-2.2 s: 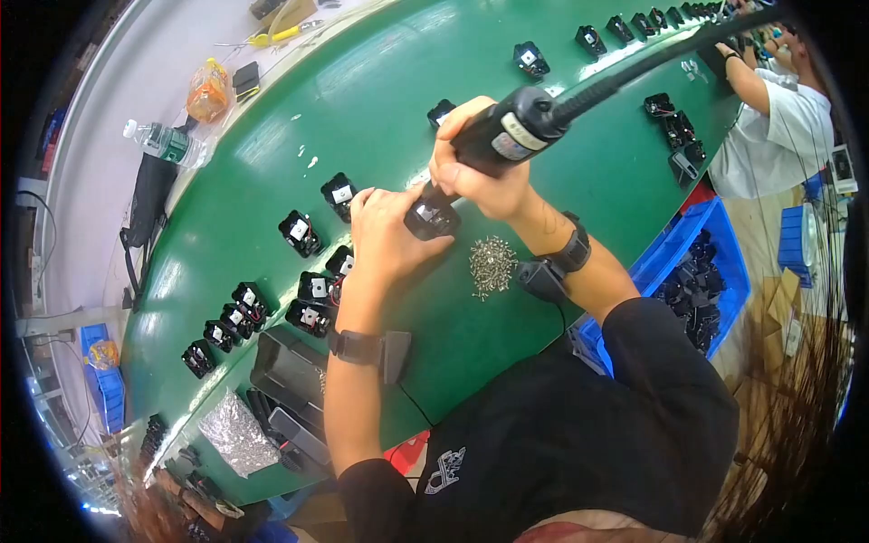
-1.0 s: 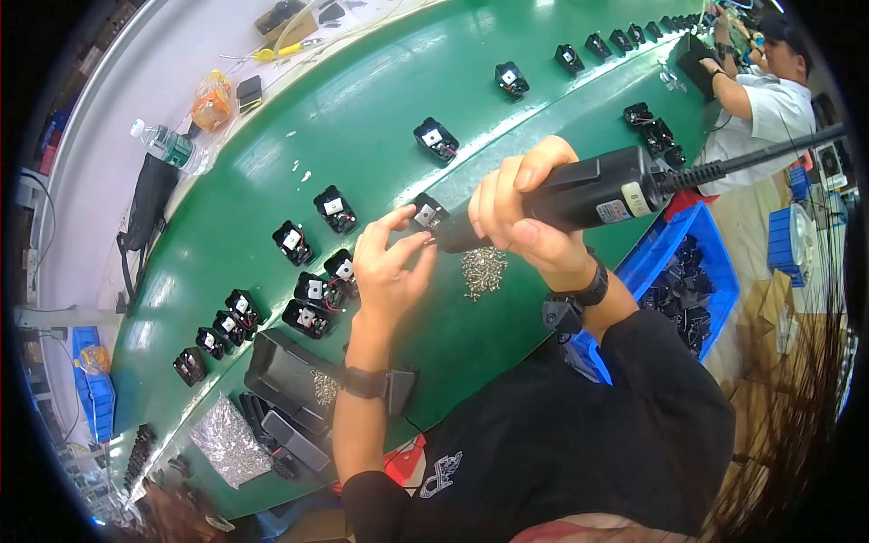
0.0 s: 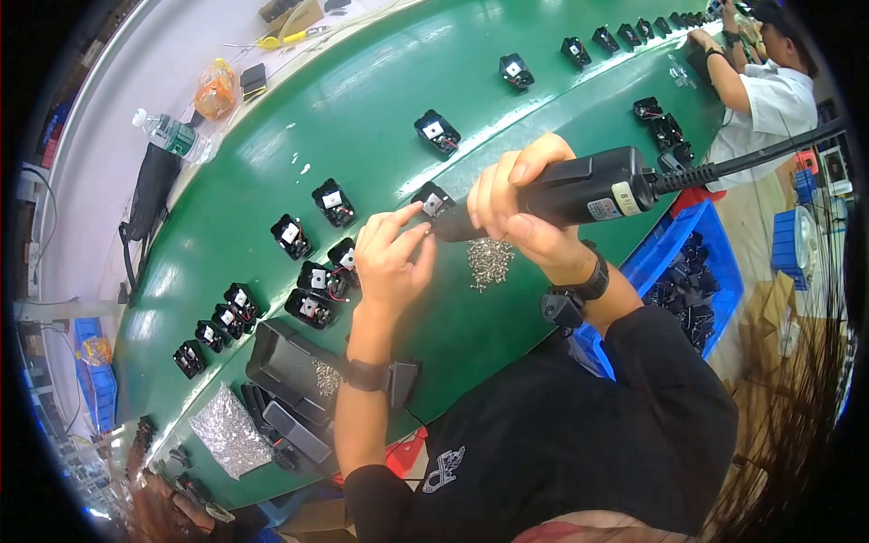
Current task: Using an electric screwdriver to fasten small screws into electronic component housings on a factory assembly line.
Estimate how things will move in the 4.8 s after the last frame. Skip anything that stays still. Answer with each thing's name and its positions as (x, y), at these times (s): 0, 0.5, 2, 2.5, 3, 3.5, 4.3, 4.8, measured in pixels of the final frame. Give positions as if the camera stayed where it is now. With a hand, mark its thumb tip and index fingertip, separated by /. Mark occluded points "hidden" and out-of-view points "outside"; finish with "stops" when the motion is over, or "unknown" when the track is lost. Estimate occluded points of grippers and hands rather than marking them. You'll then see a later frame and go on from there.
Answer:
black electric screwdriver: (559, 193) (563, 187) (515, 155) (487, 155) (503, 165) (514, 176) (588, 162) (501, 187)
black component housing: (433, 201) (433, 201) (439, 211) (438, 212) (443, 219) (441, 208) (347, 192) (323, 214)
left hand: (426, 236)/(424, 229) (430, 235)/(429, 225) (451, 233)/(425, 187) (447, 224)/(423, 188) (454, 240)/(431, 194) (455, 223)/(427, 184) (353, 213)/(328, 174) (477, 281)/(463, 244)
right hand: (514, 227)/(522, 175) (522, 220)/(530, 168) (466, 178)/(474, 139) (525, 153)/(438, 125) (550, 181)/(460, 145) (457, 191)/(476, 170) (537, 170)/(549, 140) (483, 209)/(487, 175)

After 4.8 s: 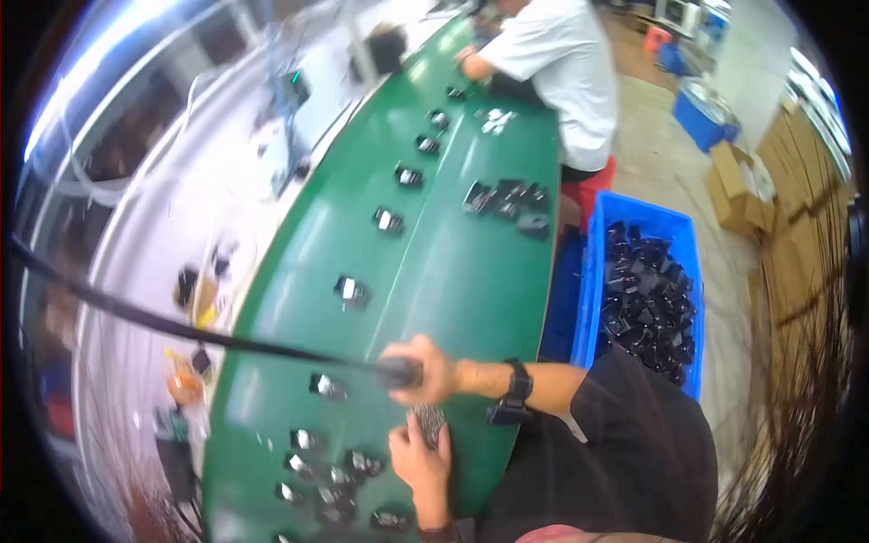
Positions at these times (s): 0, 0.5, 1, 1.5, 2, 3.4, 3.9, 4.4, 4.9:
black electric screwdriver: (399, 372) (401, 339) (416, 380) (428, 413) (411, 379) (326, 381) (378, 348) (440, 362) (450, 374)
black component housing: (326, 386) (326, 386) (326, 386) (326, 386) (326, 386) hidden (329, 412) (315, 412) (315, 412)
left hand: (442, 431)/(412, 414) (423, 416)/(418, 415) (396, 417)/(399, 416) (362, 449)/(377, 448) (395, 425)/(394, 417) (349, 395)/(334, 392) (349, 398)/(314, 381) (412, 412)/(409, 408) (388, 404)/(379, 397)
right hand: (397, 395)/(383, 372) (395, 370)/(384, 348) (398, 420)/(390, 404) (407, 459)/(387, 432) (379, 409)/(370, 378) (315, 410)/(312, 403) (356, 385)/(332, 347) (433, 407)/(401, 380) (477, 392)/(435, 356)

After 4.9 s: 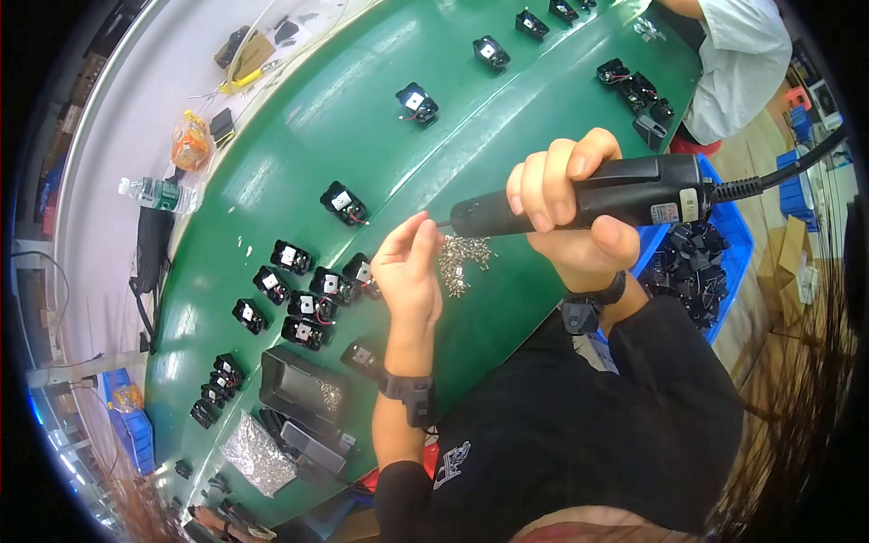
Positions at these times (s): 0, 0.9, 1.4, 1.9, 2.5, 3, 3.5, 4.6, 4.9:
black electric screwdriver: (591, 197) (592, 158) (589, 157) (457, 113) (429, 105) (402, 113) (478, 123) (592, 251) (565, 253)
black component housing: (417, 103) (417, 103) (411, 121) (391, 167) (393, 172) (388, 174) (371, 168) (340, 186) (340, 186)
small silver screw: (434, 223) (438, 156) (455, 146) hidden hidden hidden hidden hidden hidden
left hand: (426, 225)/(418, 214) (437, 184)/(452, 188) (418, 142)/(388, 108) (398, 185)/(375, 152) (401, 188)/(376, 156) (400, 182)/(394, 168) (374, 190)/(352, 168) (450, 265)/(443, 265) (430, 258)/(430, 260)
right hand: (615, 236)/(581, 166) (616, 203)/(601, 124) (592, 190)/(587, 127) (419, 130)/(420, 97) (397, 126)/(391, 103) (372, 157)/(373, 133) (464, 134)/(450, 104) (538, 275)/(547, 240) (520, 275)/(533, 233)

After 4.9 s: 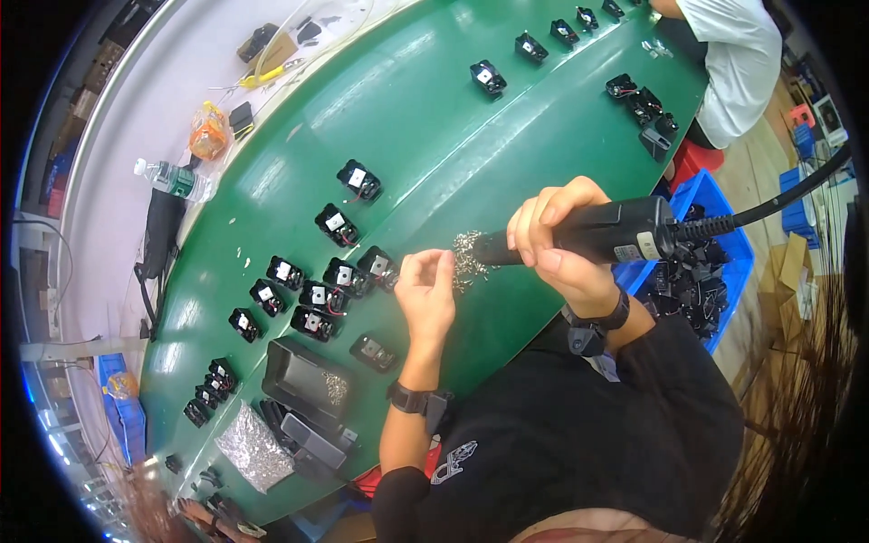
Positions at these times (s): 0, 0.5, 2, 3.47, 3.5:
black electric screwdriver: (581, 233) (583, 215) (432, 299) (527, 290) (534, 287)
black component housing: (373, 353) (373, 353) (399, 328) (305, 271) (295, 261)
left hand: (444, 253)/(443, 255) (431, 250)/(446, 252) (415, 341)/(374, 314) (326, 294)/(281, 263) (310, 284)/(271, 254)
right hand: (539, 255)/(553, 214) (564, 237)/(567, 188) (409, 337)/(399, 299) (501, 326)/(498, 285) (506, 323)/(503, 283)

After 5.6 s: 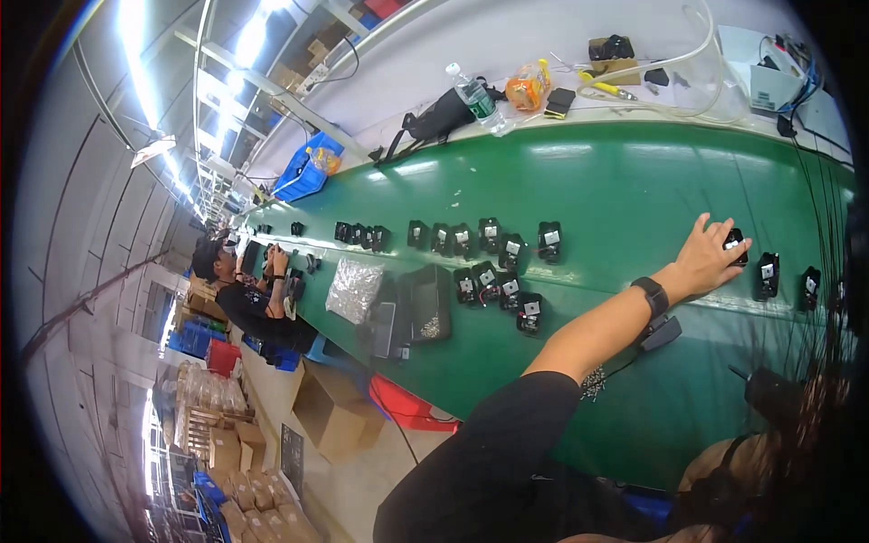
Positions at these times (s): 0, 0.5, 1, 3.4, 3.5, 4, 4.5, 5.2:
black electric screwdriver: hidden hidden (784, 413) hidden (740, 366) (735, 358) (732, 360) (696, 384)
black component housing: (735, 247) hidden hidden (566, 309) stops
black component housing: (769, 273) (769, 273) hidden (607, 314) stops
left hand: (736, 276)/(746, 242) (758, 307)/(761, 228) (766, 309)/(773, 254) (601, 350)/(607, 337) (603, 355)/(607, 340) (594, 397)/(601, 372) (596, 386)/(599, 380) (576, 370)/(578, 366)

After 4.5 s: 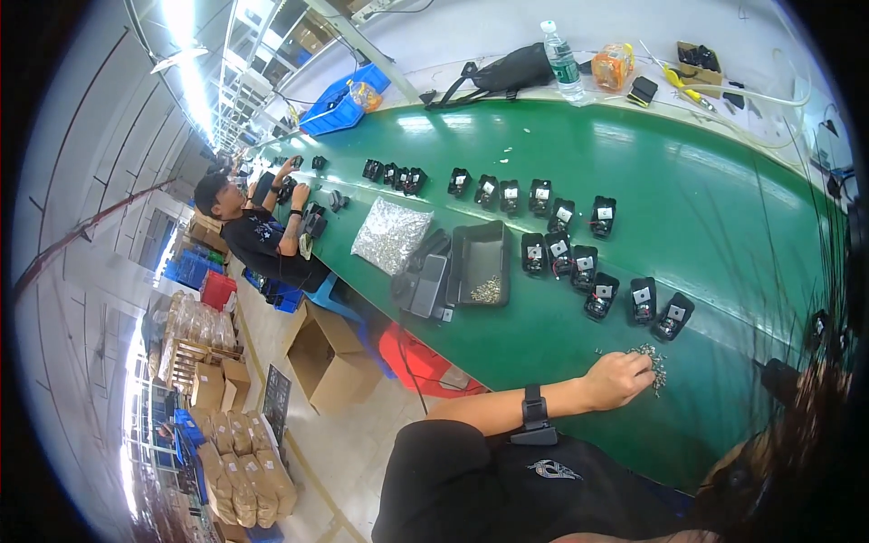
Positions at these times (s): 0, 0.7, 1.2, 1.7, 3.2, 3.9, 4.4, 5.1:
black electric screwdriver: (785, 381) (768, 395) (727, 391) (695, 386) (724, 375) (711, 366) (715, 361) (731, 400)
black component housing: (672, 316) (672, 316) (672, 316) (672, 316) (673, 322) (681, 325) (689, 326) (709, 270)
left hand: (646, 381)/(651, 375) (634, 361)/(637, 357) (627, 309)/(637, 315) (610, 301)/(617, 308) (657, 341)/(693, 291) (668, 342)/(693, 304) (678, 345)/(697, 307) (657, 334)/(679, 284)
right hand: (805, 413)/(828, 387) (726, 373)/(756, 356) (697, 366)/(728, 354) (665, 371)/(700, 362) (705, 342)/(736, 341) (689, 333)/(711, 330) (697, 335)/(716, 336) (741, 397)/(761, 380)

